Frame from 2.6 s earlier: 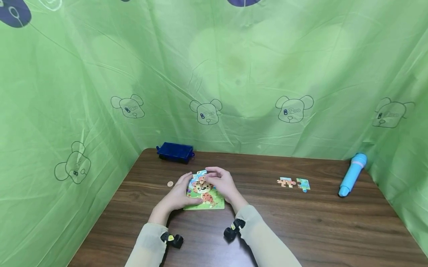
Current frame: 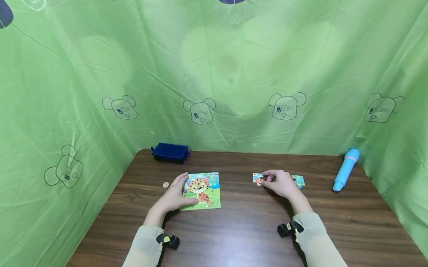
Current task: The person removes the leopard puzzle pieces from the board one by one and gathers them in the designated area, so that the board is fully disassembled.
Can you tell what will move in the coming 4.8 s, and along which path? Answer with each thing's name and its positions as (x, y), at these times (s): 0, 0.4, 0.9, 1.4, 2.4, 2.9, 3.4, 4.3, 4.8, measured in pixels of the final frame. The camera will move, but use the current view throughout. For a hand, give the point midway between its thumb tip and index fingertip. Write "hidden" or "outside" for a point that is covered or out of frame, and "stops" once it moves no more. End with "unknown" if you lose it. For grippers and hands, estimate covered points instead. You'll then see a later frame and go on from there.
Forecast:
right hand: (263, 180) (263, 179) (260, 178) (235, 183) (210, 189) stops

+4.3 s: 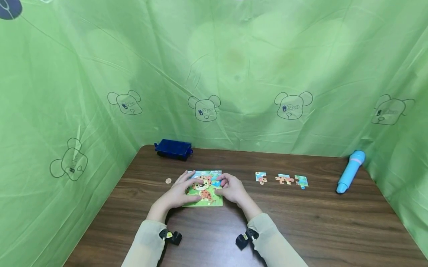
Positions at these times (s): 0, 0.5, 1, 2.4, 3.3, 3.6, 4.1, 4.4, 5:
green and blue edge puzzle piece: (216, 185) (216, 184) (216, 184) (217, 180) (298, 183) (309, 190) (305, 198) stops
right hand: (214, 188) (215, 187) (215, 187) (219, 179) (303, 183) (315, 190) (310, 197) stops

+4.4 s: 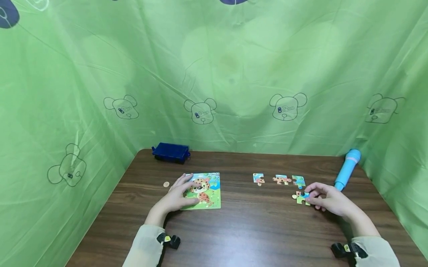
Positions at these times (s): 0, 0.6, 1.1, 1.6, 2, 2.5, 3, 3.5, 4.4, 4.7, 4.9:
right hand: (307, 197) (307, 198) (307, 197) (298, 190) (252, 183) (213, 183) (203, 188) (203, 189) stops

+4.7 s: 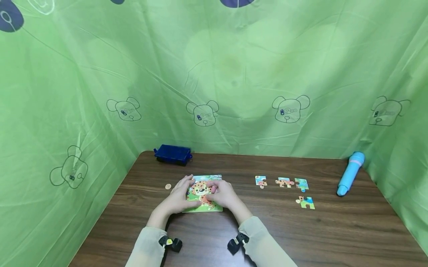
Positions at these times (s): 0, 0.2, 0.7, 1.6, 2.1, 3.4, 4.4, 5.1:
leopard face puzzle piece: (205, 191) (204, 191) (204, 190) (204, 189) (206, 187) (250, 186) (284, 194) (284, 196)
right hand: (205, 194) (205, 194) (205, 193) (207, 190) (208, 187) (254, 184) (288, 192) (287, 195)

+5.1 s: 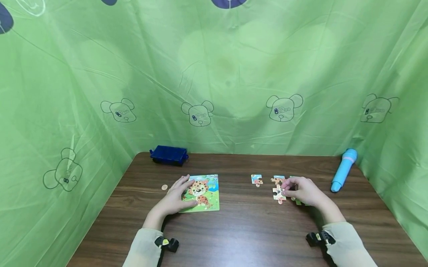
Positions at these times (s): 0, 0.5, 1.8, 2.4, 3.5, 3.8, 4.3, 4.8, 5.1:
green edge puzzle piece with leopard cheek: (189, 191) (189, 191) (189, 191) (189, 191) (189, 191) (188, 191) (189, 191) (192, 188) (198, 186)
right hand: (282, 193) (282, 194) (255, 190) (212, 189) (192, 191) (192, 193) (194, 191) (198, 187) (203, 186)

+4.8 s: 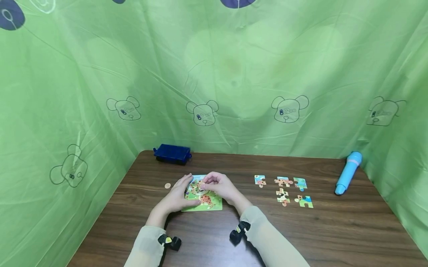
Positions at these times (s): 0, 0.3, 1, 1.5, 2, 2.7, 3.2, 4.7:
green edge puzzle piece with leopard cheek: (196, 188) (202, 185) (219, 190) (239, 188) (259, 185) (262, 192) stops
right hand: (201, 187) (206, 185) (223, 188) (242, 187) (261, 186) (266, 192) stops

